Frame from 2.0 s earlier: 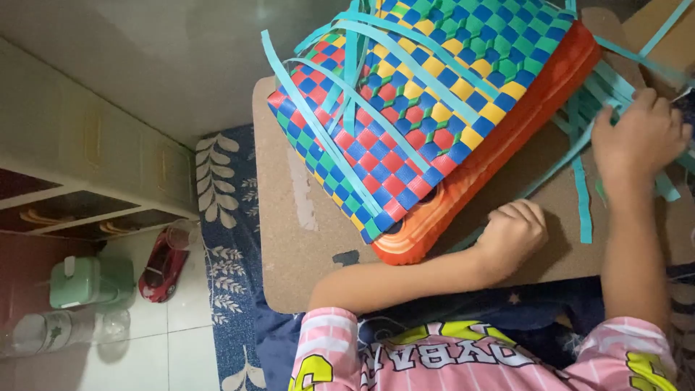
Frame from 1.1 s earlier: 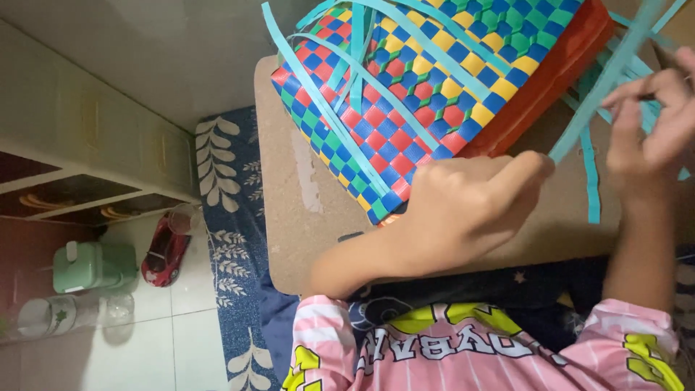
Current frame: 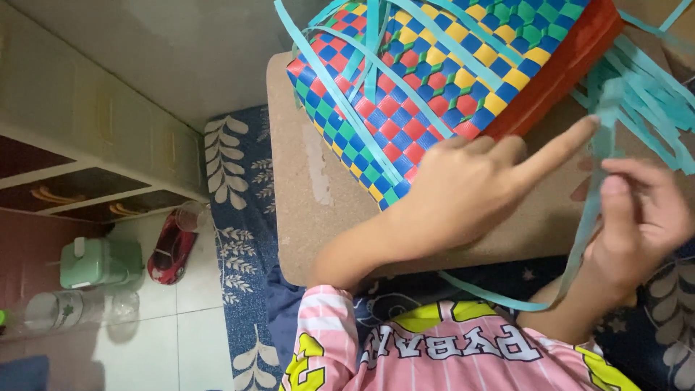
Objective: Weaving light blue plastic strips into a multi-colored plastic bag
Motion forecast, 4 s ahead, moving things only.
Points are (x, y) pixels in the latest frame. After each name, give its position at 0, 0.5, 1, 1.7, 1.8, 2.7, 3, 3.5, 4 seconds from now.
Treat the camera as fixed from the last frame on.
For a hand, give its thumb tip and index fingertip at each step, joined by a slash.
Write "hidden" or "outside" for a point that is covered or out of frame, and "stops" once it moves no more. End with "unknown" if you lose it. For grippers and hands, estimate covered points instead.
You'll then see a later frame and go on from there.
light blue plastic strip: (586, 226) (564, 269) (562, 268) (534, 272) (533, 272) (526, 272) (526, 273) (510, 273) (523, 276)
left hand: (528, 170)/(587, 117) (510, 149)/(538, 107) (518, 166)/(515, 138) (504, 157)/(503, 147) (501, 160)/(499, 148) (486, 159)/(477, 163) (489, 163)/(478, 166) (496, 175)/(489, 173) (431, 159)/(425, 148)
right hand: (611, 181)/(612, 165) (544, 208)/(562, 199) (559, 208)/(555, 172) (524, 176)/(530, 167) (523, 178)/(526, 168) (510, 178)/(516, 165) (519, 182)/(514, 165) (531, 185)/(527, 182) (497, 190)/(488, 182)

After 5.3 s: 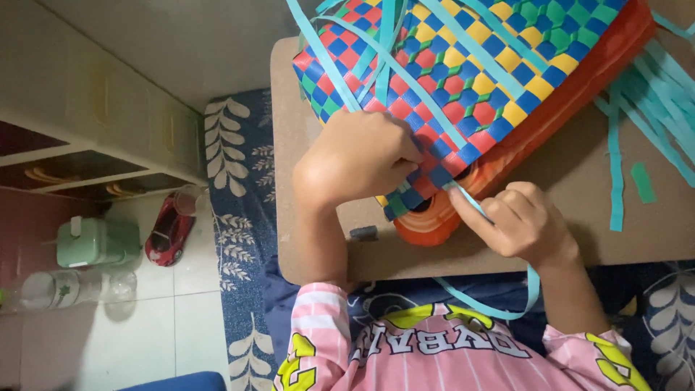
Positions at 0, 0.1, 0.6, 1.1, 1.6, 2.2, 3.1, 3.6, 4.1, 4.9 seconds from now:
light blue plastic strip: (533, 280) (536, 278) (520, 275) (514, 270) (472, 208) (489, 220) (452, 196) (452, 195) (475, 218) (462, 212)
left hand: (398, 160)/(404, 162) (398, 158)/(402, 162) (404, 161)/(404, 167) (400, 164)/(406, 165) (401, 160)/(404, 164) (402, 167)/(410, 163) (401, 163)/(409, 162) (407, 164)/(395, 172) (449, 94)/(452, 91) (459, 51)/(459, 7)
right hand: (484, 192)/(452, 188) (488, 192)/(455, 189) (461, 197)/(450, 191) (455, 188)/(433, 191) (457, 195)/(460, 191) (464, 212)/(465, 197) (460, 198)/(462, 202) (463, 193)/(456, 206) (456, 191)/(460, 196) (458, 218)/(469, 213)

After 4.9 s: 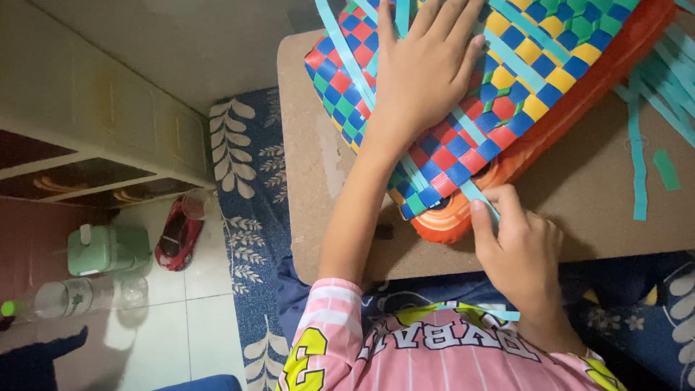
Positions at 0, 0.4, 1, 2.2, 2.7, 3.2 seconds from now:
light blue plastic strip: (481, 201) (473, 188) (485, 301) (465, 184) (476, 190) (479, 194)
left hand: (477, 33)/outside (474, 34)/(470, 6) (476, 32)/(471, 11) unknown
right hand: (478, 207)/(489, 202) (481, 195)/(483, 202) (474, 183)/(474, 196) (471, 191)/(467, 201) (468, 194)/(470, 195) (465, 187)/(479, 181)

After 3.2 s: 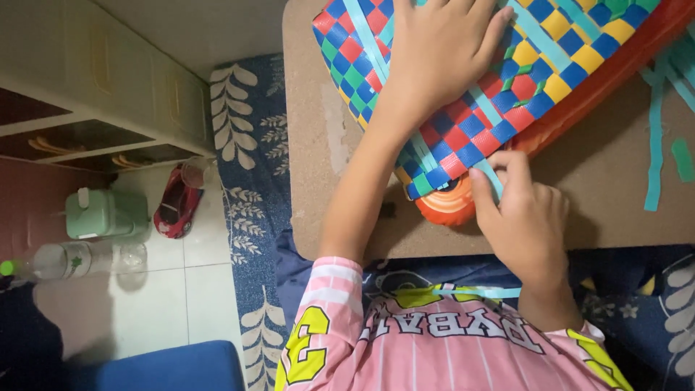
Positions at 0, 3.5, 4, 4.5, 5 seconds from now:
light blue plastic strip: (494, 182) (493, 186) (510, 211) (481, 175) (467, 154)
right hand: (480, 175)/(495, 169) (503, 208)/(497, 214) (531, 236)/(525, 236) (501, 201)/(500, 199) (545, 258)/(540, 256)

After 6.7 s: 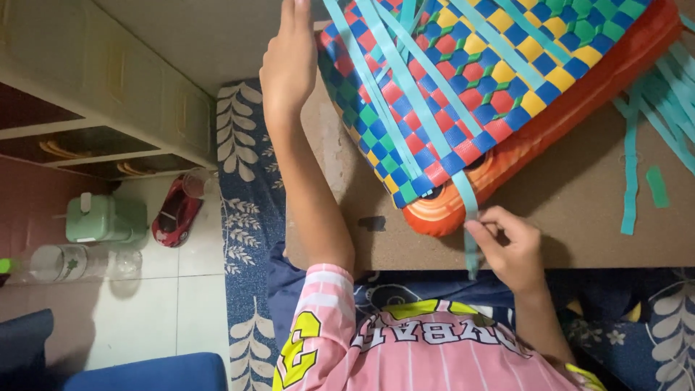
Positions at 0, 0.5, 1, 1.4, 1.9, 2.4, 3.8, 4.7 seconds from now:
light blue plastic strip: (434, 133) (410, 127) (411, 122) (423, 120) (414, 117) (407, 110) (418, 93) (395, 93)
left hand: (301, 8)/outside (311, 9)/outside (309, 10)/outside (312, 11)/outside (307, 11)/(301, 1) (314, 13)/outside (316, 6)/outside (312, 40)/(290, 14)
right hand: (472, 226)/(476, 230) (479, 198)/(485, 219) (481, 196)/(489, 217) (465, 189)/(476, 211) (475, 219)/(478, 227) (472, 184)/(484, 195) (476, 198)/(474, 204) (477, 180)/(484, 190)

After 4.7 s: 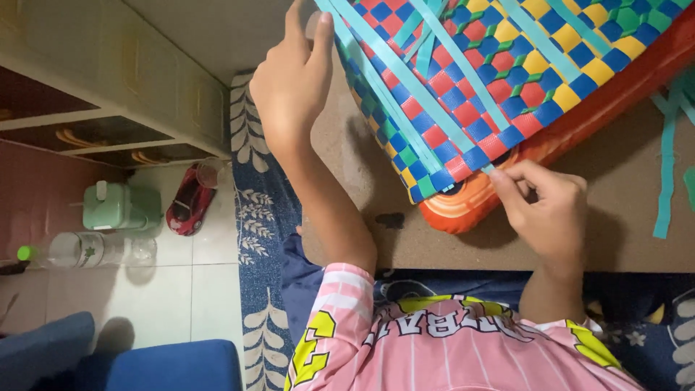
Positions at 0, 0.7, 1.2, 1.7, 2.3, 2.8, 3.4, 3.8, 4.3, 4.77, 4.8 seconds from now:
multicolored woven bag with orange insert: (508, 59) (508, 59) (504, 60) (510, 67) (510, 67) (508, 75) (526, 59) (538, 53) (548, 55) (520, 64) (520, 64)
light blue plastic strip: (410, 83) (417, 90) (410, 63) stops
left hand: (325, 28)/(301, 1) (373, 22)/outside (418, 23)/outside (427, 44)/outside (448, 58)/(440, 14) (513, 81)/(517, 46) (515, 57)/(505, 37) (513, 66)/(503, 50) (529, 112)/(524, 67) (502, 103)/(502, 81) (501, 103)/(498, 85)
right hand: (497, 175)/(504, 185) (485, 162)/(512, 167) (494, 142)/(474, 132) (485, 141)/(475, 134) (460, 135)/(461, 129) (456, 147)/(452, 140) (538, 241)/(527, 237) (660, 217)/(683, 197) (660, 200)/(665, 190) (627, 204)/(655, 190) (622, 202)/(653, 188)

